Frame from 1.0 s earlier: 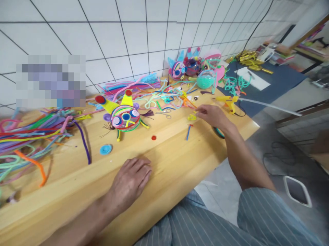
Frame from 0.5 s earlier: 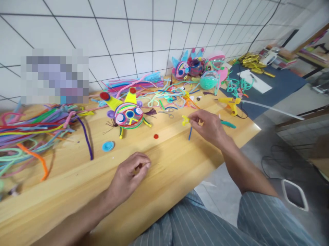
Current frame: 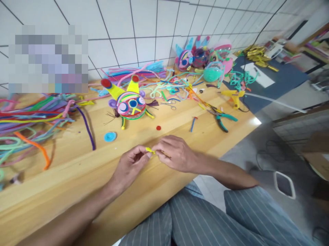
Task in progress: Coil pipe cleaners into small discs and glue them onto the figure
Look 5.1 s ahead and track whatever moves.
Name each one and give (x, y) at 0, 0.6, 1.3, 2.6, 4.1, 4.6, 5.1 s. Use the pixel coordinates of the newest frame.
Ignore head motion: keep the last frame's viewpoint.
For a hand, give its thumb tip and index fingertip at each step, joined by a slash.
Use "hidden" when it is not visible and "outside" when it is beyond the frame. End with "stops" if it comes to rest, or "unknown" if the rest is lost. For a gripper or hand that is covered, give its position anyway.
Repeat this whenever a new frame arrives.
twisted yellow pipe cleaner: (150, 150) (155, 147) (187, 94) (180, 104) stops
long orange pipe cleaner: (198, 98) (198, 98) (198, 98) (198, 98) outside (183, 106) (186, 114)
left hand: (153, 155)/(150, 157) (151, 152)/(154, 148) (154, 158)/(158, 160) (156, 158)/(159, 162) (156, 160)/(159, 163) (149, 155)/(152, 158) (146, 153)/(149, 156)
right hand: (158, 150)/(154, 154) (157, 148)/(153, 145) (198, 93)/(192, 90) (178, 76)/(180, 80) outside (157, 148)/(152, 151) (151, 147)/(146, 146)

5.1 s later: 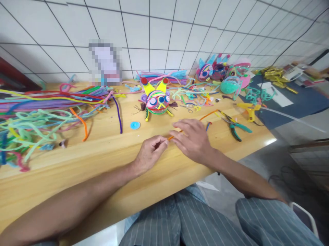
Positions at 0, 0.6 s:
right hand: (174, 137)/(169, 135) (168, 133)/(168, 135)

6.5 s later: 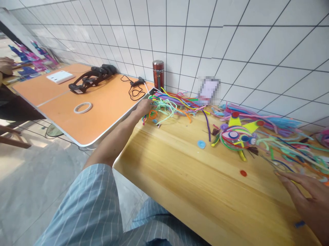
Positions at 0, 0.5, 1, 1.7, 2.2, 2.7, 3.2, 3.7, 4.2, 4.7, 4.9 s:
pink pipe cleaner: hidden hidden hidden hidden hidden hidden hidden (167, 109) (169, 116) (202, 193) (198, 186)
tangled bunch of pipe cleaners: (163, 107) (163, 107) (166, 103) (171, 97) (165, 97) (156, 101) (156, 98) (159, 99) (156, 101) stops
right hand: (283, 179)/(279, 174) (282, 180)/(278, 174) (284, 180)/(280, 175) (282, 179)/(279, 174) (279, 181)/(275, 176) (279, 179)/(275, 175) (278, 179)/(273, 175) (278, 180)/(273, 175) (284, 178)/(281, 175) (220, 177)/(213, 169) (213, 174)/(208, 167)

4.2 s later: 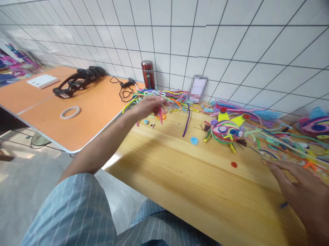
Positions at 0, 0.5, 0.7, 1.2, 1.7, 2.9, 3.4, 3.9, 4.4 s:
pink pipe cleaner: (161, 115) (197, 186) (193, 180) (221, 196) (217, 196) (217, 200) (217, 200) (216, 201) (217, 204)
left hand: (167, 100)/(169, 108) (217, 188)/(202, 186) (211, 181)/(197, 182) (180, 116)/(179, 118) (168, 107)/(169, 106) (180, 101)/(179, 103) (166, 103)/(166, 104) (193, 104)/(189, 109) unknown
right hand: (269, 166)/(266, 163) (212, 170)/(205, 164) (205, 168)/(201, 162) (217, 164)/(215, 168) (210, 167)/(206, 170) (203, 172)/(199, 176) (202, 173)/(198, 176) (201, 173)/(197, 176) (201, 172)/(195, 175)

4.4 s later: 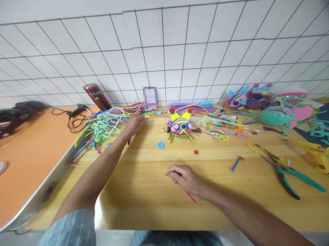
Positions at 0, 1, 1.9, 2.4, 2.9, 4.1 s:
pink pipe cleaner: (189, 195) (182, 160) (188, 157) stops
cream pipe cleaner: hidden (182, 154) (180, 163) (179, 163) (178, 162) (176, 161)
right hand: (168, 173)/(166, 177) (184, 157)/(178, 160) (182, 163)/(177, 164) (182, 163)/(177, 164) (182, 162)/(178, 164) (179, 162)/(178, 166)

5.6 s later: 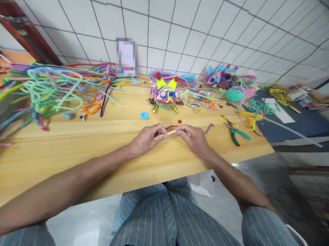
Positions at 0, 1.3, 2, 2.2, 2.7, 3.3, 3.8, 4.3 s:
cream pipe cleaner: (172, 133) (171, 139) (171, 140) (169, 139) (162, 142) (165, 138) (186, 123) (199, 113)
green-handled pliers: (234, 131) (234, 131) (234, 131) (234, 131) (235, 131) (242, 136) (220, 126) (198, 124)
left hand: (167, 135)/(165, 137) (169, 141)/(167, 143) (170, 137)/(166, 140) (170, 134)/(166, 137) (172, 137)/(166, 139) (173, 137)/(166, 139) (188, 124)/(183, 128) (199, 114)/(197, 118)
right hand: (177, 131)/(175, 133) (175, 139)/(172, 138) (171, 140)/(168, 143) (168, 140)/(166, 143) (234, 133)/(242, 130) (243, 138)/(242, 135) (232, 131)/(212, 129) (201, 129)/(195, 126)

